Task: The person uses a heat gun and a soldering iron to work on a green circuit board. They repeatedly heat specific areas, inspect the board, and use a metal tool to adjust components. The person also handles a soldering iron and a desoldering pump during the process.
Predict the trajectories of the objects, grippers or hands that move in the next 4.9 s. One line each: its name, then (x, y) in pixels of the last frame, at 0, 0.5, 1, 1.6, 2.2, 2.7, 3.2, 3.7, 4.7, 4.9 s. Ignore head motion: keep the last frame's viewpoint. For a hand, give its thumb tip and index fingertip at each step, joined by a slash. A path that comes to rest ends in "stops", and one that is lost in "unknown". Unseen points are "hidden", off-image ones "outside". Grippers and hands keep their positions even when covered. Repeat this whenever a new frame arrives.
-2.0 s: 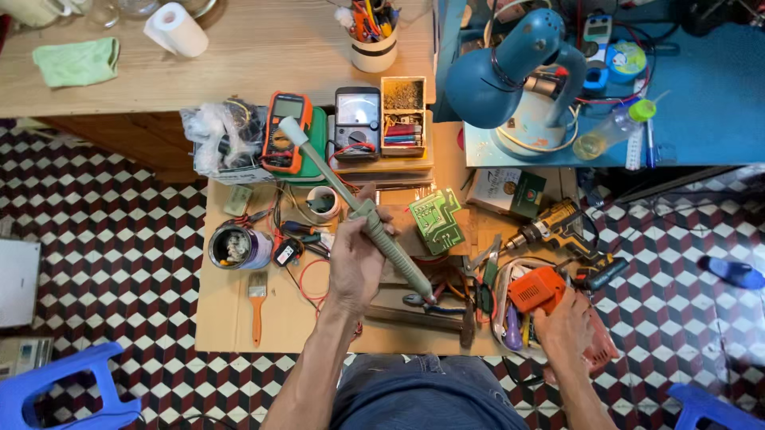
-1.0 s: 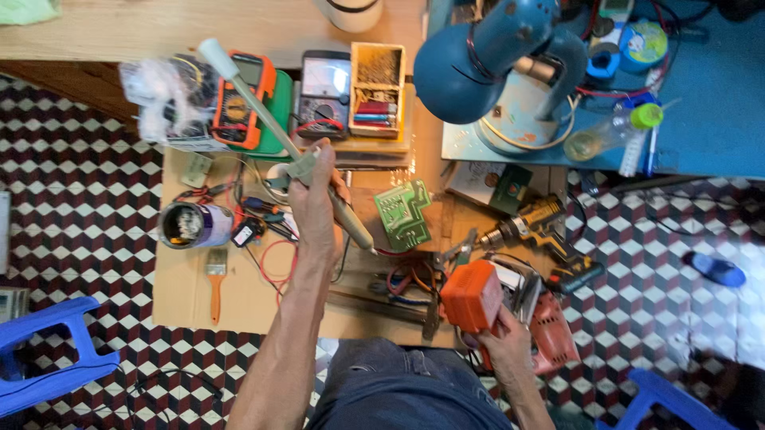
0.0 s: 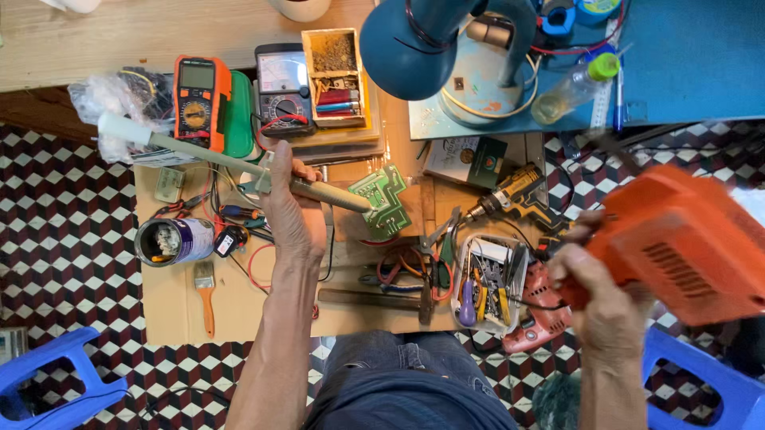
grey-green desoldering pump with white cap: (253, 171) (231, 153) (216, 185) (236, 191) (251, 188) stops
orange soldering gun: (669, 248) (459, 197) (455, 216) (448, 226) (440, 227) stops
left hand: (280, 147)/(285, 158) (263, 130)/(261, 133) (246, 162)/(248, 166) (270, 169)/(269, 172) (289, 165)/(284, 169) stops
right hand: (575, 254)/(593, 224) (429, 219)/(432, 215) (425, 233)/(431, 227) (417, 246)/(423, 247) (412, 246)/(416, 246) (411, 248)/(416, 246) (410, 246)/(412, 245) (411, 248)/(414, 249) stops

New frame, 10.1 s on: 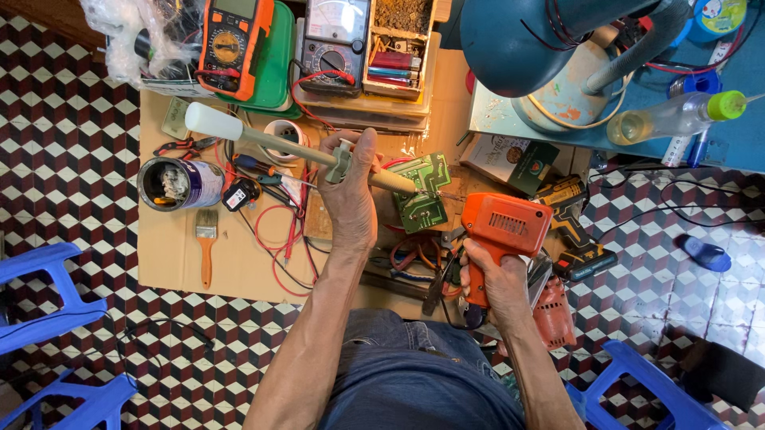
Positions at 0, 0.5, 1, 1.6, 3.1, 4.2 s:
grey-green desoldering pump with white cap: (317, 155) (325, 157) (337, 165) (321, 163) (368, 202) (368, 202)
orange soldering gun: (503, 228) (504, 229) (504, 228) (519, 237) (523, 293) (525, 287)
left hand: (367, 140)/(356, 143) (374, 143)/(364, 144) (389, 155)/(377, 152) (372, 145)/(360, 148) (398, 230)/(374, 198) (387, 213)/(387, 209)
right hand: (469, 245)/(468, 246) (468, 245)/(467, 249) (471, 245)/(468, 248) (483, 248)/(468, 247) (516, 315)/(550, 300) (441, 260)/(451, 252)

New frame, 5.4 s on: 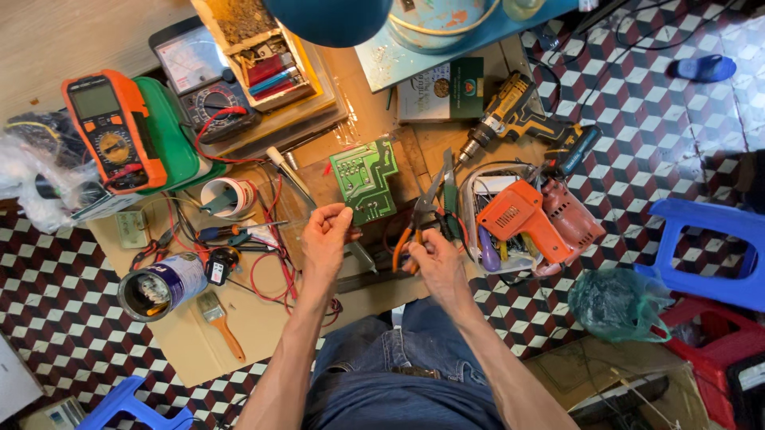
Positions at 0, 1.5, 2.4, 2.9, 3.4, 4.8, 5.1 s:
orange soldering gun: (520, 214) (520, 214) (520, 214) (522, 219) (630, 262) (511, 223) (511, 223)
green circuit board: (365, 182) (365, 182) (369, 190) (361, 190) (361, 190) (361, 190) (361, 199)
orange-handled pliers: (410, 239) (429, 228) (450, 231) (450, 231) (450, 231) hidden hidden
thin metal needle tool: hidden hidden hidden hidden hidden (426, 238) (394, 208)
left hand: (348, 206)/(347, 204) (348, 230)/(327, 217) (398, 216)/(333, 179) (394, 221)/(329, 190) (499, 248)/(504, 239) (429, 252)/(429, 252) (370, 233)/(308, 202)
right hand: (412, 245)/(409, 250) (420, 249)/(428, 247) (504, 251)/(517, 238) (523, 249)/(550, 218) (592, 293)/(655, 287) (441, 273)/(438, 244) (403, 224)/(392, 213)

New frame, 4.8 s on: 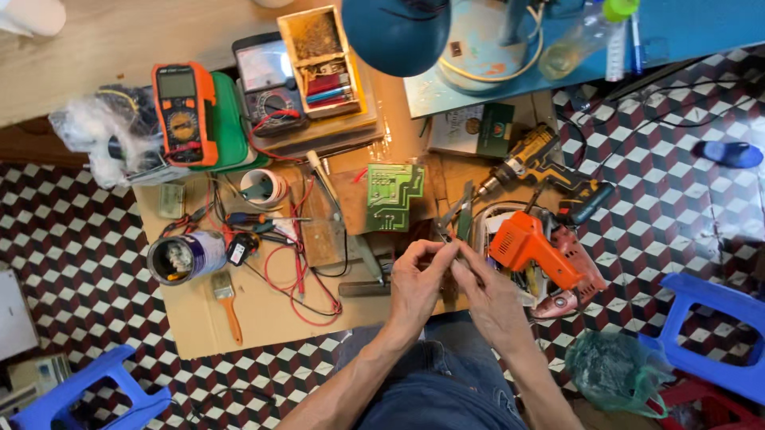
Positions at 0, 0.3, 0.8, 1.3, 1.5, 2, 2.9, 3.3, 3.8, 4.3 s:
green circuit board: (393, 196) (398, 202) (399, 200) (407, 203) (408, 192) (392, 176) (397, 176) (396, 177) (395, 177) (392, 182)
thin metal needle tool: (452, 240) (427, 212) (451, 210) (439, 200) (435, 196) (422, 186) (406, 185) (406, 188) (405, 190) (397, 197)
flat brown wooden block: (382, 199) (382, 199) (382, 199) (388, 199) (387, 189) (364, 160) stops
left hand: (453, 251)/(452, 253) (405, 226)/(360, 191) (359, 210)/(332, 200) (367, 215)/(360, 207) (369, 208)/(361, 200) (394, 190)/(353, 158) (398, 183)/(370, 162) (396, 182)/(368, 159) (395, 184)/(369, 162) (382, 196)/(379, 187)
right hand: (460, 271)/(460, 248) (433, 226)/(424, 217) (460, 199)/(453, 201) (437, 197)/(427, 200) (437, 187)/(430, 189) (428, 188)/(422, 199) (408, 187)/(406, 207) (409, 189)/(420, 219) (409, 189)/(418, 213) (401, 203)/(400, 206)

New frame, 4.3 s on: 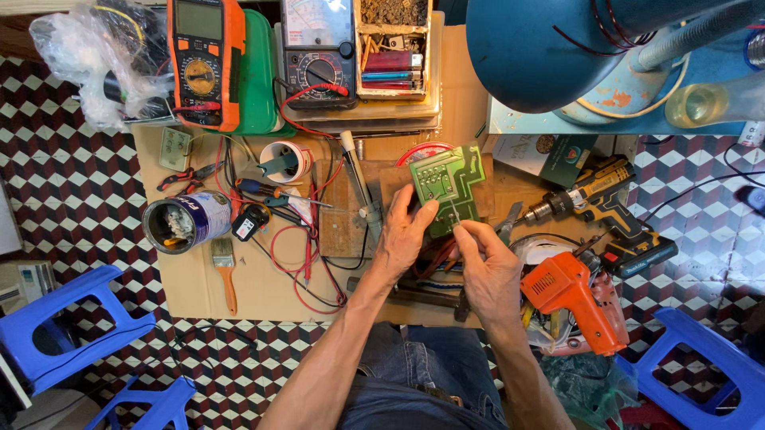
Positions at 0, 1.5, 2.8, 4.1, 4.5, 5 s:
green circuit board: (447, 189) (430, 189) (444, 192) (437, 197) stops
thin metal needle tool: (455, 216) (437, 221) (454, 224) (447, 228) stops
left hand: (432, 204)/(427, 187) (415, 205)/(420, 199) (454, 226)/(423, 161) (447, 222)/(414, 161) stops
right hand: (461, 228)/(456, 225) (442, 235)/(444, 216) (456, 233)/(444, 219) (450, 237)/(444, 220) stops

